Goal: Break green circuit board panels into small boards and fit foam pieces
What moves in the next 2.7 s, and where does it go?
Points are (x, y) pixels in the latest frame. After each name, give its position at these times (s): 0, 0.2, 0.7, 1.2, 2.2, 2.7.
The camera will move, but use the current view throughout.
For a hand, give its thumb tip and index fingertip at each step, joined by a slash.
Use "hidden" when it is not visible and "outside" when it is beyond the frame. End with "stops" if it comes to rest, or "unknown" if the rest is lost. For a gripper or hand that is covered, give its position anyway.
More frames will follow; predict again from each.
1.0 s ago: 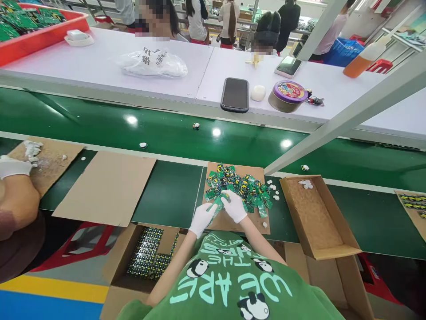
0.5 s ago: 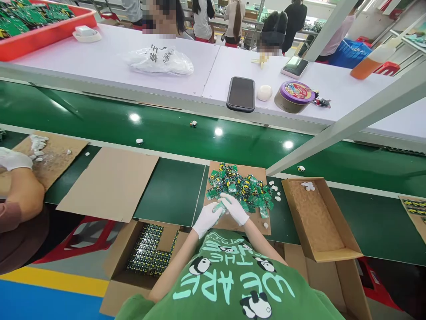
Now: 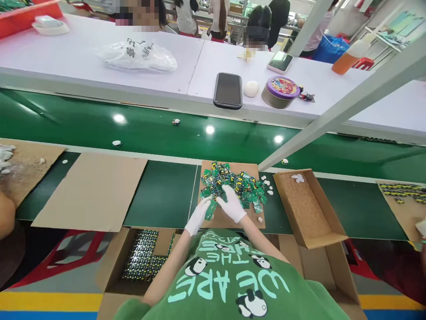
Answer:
small green circuit board: (211, 210) (213, 208) (209, 203) (207, 199) (209, 206) (209, 206)
left hand: (210, 201)/(212, 198) (210, 200)/(209, 196) (214, 202)/(212, 203) (213, 199)/(209, 193) (217, 209)/(210, 206) (225, 222)/(218, 219)
right hand: (216, 198)/(219, 186) (213, 208)/(211, 200) (218, 199)/(218, 191) (242, 220)/(245, 211) (296, 182)/(302, 178) (294, 174)/(294, 173)

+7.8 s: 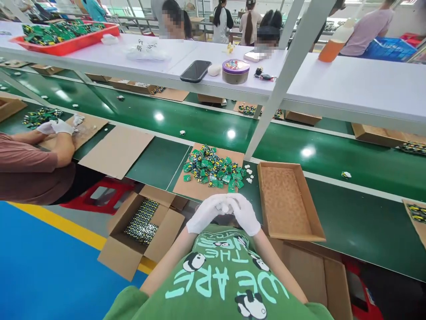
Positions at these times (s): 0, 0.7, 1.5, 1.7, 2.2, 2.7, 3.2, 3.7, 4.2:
bunch of white foam pieces: (225, 207) (192, 186) (197, 181) (200, 180) (210, 182) (211, 182) (215, 186) (218, 189) (218, 189)
left hand: (224, 200)/(229, 199) (193, 183)/(198, 181) (201, 176)/(196, 180) (201, 176)/(202, 178) (209, 178)/(213, 177) (211, 175)/(212, 180) (216, 185)/(215, 186) (212, 184)/(210, 184) (212, 184)/(213, 186)
right hand: (230, 200)/(226, 197) (199, 184)/(199, 184) (217, 195)/(219, 194) (215, 199)/(218, 191) (210, 183)/(211, 182) (218, 182)/(219, 184) (220, 185)/(223, 185) (232, 202)/(234, 200) (235, 202)/(236, 194)

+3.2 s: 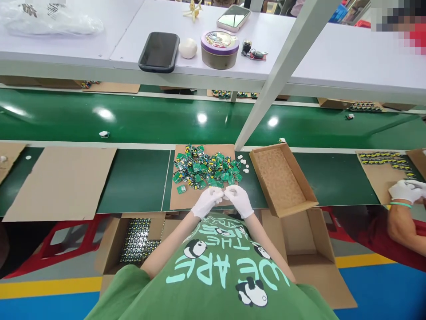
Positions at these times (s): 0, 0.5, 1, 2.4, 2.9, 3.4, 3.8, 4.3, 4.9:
right hand: (227, 190)/(229, 188) (238, 198)/(238, 195) (239, 196)/(237, 189) (232, 198)/(230, 191) (223, 201)/(220, 197) (226, 200)/(222, 197) (222, 198)/(218, 195) (223, 194)/(222, 191) (220, 196)/(220, 193)

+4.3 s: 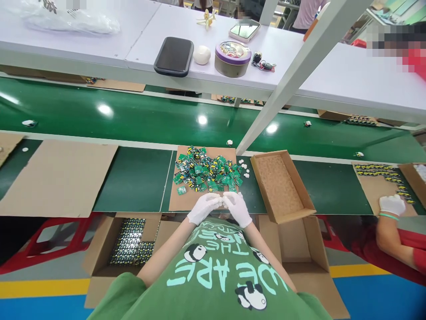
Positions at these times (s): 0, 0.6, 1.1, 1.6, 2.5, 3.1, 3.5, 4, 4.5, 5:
small green circuit board: hidden hidden hidden hidden (207, 184) (222, 187) (231, 207) (229, 211) (226, 213) (239, 233)
white foam piece: hidden hidden hidden hidden (262, 198) (247, 186) (241, 203) (234, 206) (237, 213) (234, 226)
left hand: (221, 199)/(220, 197) (221, 197)/(220, 193) (222, 196)/(221, 196) (214, 203)/(217, 201) (210, 193)/(211, 183) (227, 190)/(216, 178) (233, 209)/(228, 196) (227, 209)/(231, 204) (222, 203)/(232, 195) (238, 218)/(237, 229)
right hand: (225, 197)/(223, 194) (221, 199)/(221, 196) (221, 202)/(220, 196) (244, 196)/(243, 194) (265, 197)/(262, 193) (253, 192)/(245, 184) (242, 211)/(241, 201) (237, 205)/(236, 202) (238, 219)/(235, 209) (237, 247)/(239, 227)

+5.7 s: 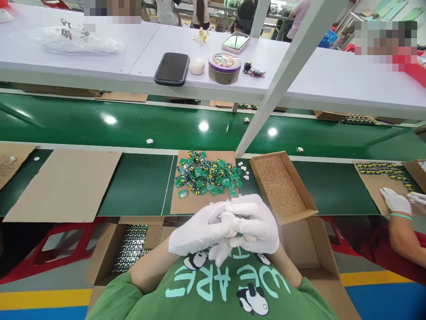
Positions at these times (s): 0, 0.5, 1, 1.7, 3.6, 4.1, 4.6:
small green circuit board: (236, 232) (240, 232) (241, 232) (234, 228) (217, 220) (130, 123) (208, 140)
white foam piece: (230, 223) (233, 223) (238, 229) (229, 225) (212, 211) (130, 124) (208, 138)
left hand: (240, 228)/(244, 234) (246, 238)/(245, 244) (243, 219)/(243, 239) (242, 239)/(250, 238) unknown
right hand: (235, 243)/(230, 224) (235, 239)/(233, 218) (243, 244)/(240, 230) (238, 234)/(230, 218) (229, 229)/(223, 209) (211, 192)/(201, 183) (219, 151)/(218, 148)

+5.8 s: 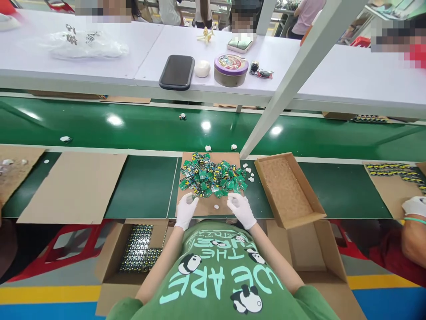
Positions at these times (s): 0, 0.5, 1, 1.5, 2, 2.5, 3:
small green circuit board: (190, 198) (218, 193) (232, 200) (233, 198) (235, 212) (249, 219) (252, 219)
white foam piece: (234, 201) (232, 199) (247, 208) (239, 200) (240, 210) (243, 215) (242, 219)
left hand: (196, 198)/(193, 194) (215, 193)/(218, 185) (225, 195)/(234, 186) (231, 194)/(239, 186) (235, 200)/(245, 198) (248, 207)/(251, 216) (256, 220)/(253, 233)
right hand: (229, 202)/(228, 196) (237, 210)/(232, 199) (251, 203)/(248, 203) (243, 206)/(234, 203) (240, 214)/(239, 202) (240, 227)/(246, 209) (239, 227)/(246, 209)

